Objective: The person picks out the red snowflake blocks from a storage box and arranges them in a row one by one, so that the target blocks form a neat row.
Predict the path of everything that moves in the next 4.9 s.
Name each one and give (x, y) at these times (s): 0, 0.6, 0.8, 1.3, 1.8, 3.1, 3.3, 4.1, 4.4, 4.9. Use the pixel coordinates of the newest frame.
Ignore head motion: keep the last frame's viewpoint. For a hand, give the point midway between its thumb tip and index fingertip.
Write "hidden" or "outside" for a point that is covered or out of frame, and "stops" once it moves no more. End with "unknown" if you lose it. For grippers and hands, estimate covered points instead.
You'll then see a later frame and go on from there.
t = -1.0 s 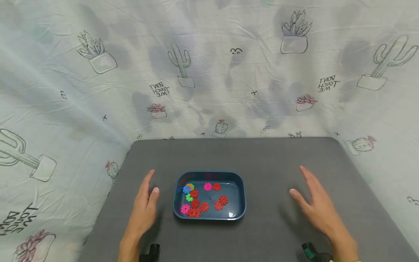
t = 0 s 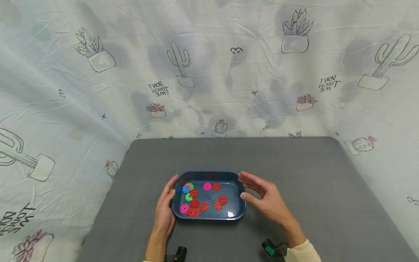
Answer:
red snowflake block: (223, 199) (223, 199) (223, 199) (220, 197) (218, 196) (263, 189) (278, 192) (261, 186) (251, 186) (248, 187)
right hand: (240, 186) (218, 196) (216, 197) (215, 201) (214, 202) (263, 191) (279, 193) (261, 188) (251, 187) (246, 188)

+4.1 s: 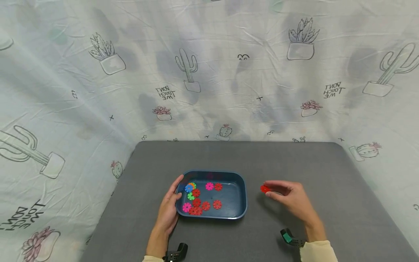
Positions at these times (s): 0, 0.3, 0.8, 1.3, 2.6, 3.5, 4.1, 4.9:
red snowflake block: (265, 188) (255, 188) (252, 190) stops
red snowflake block: (217, 205) (217, 205) (217, 205) (217, 205) (217, 205) (217, 205) (216, 200) (208, 199)
right hand: (265, 191) (254, 190) (250, 191) (253, 191) (231, 192) (210, 201) (209, 204) (202, 205)

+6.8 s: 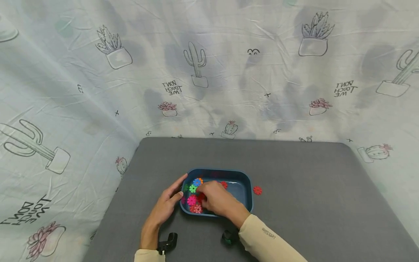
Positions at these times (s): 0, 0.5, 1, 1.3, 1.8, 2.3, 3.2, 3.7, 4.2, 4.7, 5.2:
red snowflake block: (203, 197) (223, 197) (265, 197) (285, 196) (280, 189) (270, 188) (267, 192) stops
right hand: (196, 199) (220, 198) (265, 198) (286, 198) (280, 191) (270, 189) (271, 190) (267, 187) (230, 192) (204, 200) (196, 196)

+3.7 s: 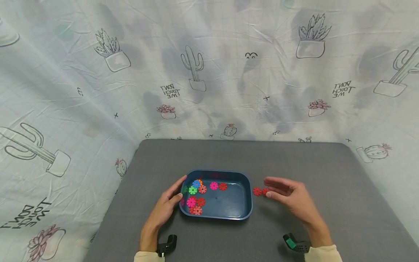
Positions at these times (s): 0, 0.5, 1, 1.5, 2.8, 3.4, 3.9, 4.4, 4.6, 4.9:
red snowflake block: (202, 189) (202, 189) (202, 189) (202, 189) (202, 189) (205, 187) (237, 190) (284, 193) (297, 195) (294, 193)
right hand: (266, 188) (229, 193) (203, 201) (195, 197) (195, 190) (199, 189) (234, 192) (282, 195) (295, 197) (293, 196)

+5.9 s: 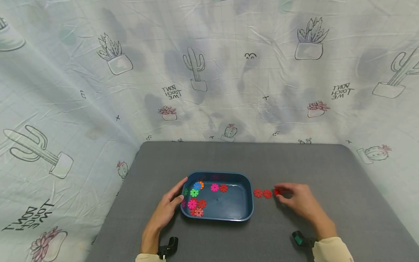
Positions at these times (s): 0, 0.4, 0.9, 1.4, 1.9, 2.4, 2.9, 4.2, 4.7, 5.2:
red snowflake block: (199, 212) (199, 212) (199, 212) (199, 212) (199, 212) (199, 212) (199, 212) (200, 212) (199, 209) (204, 203)
right hand: (275, 194) (274, 196) (279, 189) (277, 193) (238, 196) (203, 206) (194, 213) (191, 216) (191, 213) (199, 205)

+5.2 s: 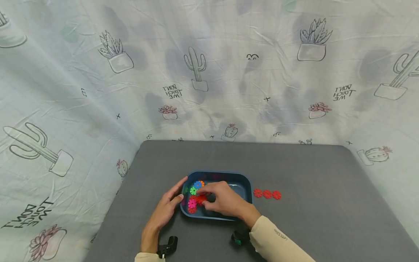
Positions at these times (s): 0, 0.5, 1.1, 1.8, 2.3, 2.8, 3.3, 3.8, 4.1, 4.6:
red snowflake block: (202, 199) (237, 196) (295, 197) (297, 193) (290, 193) stops
right hand: (197, 200) (236, 198) (295, 199) (297, 195) (289, 195) (285, 195) (291, 196) (295, 198) (273, 196) (232, 193)

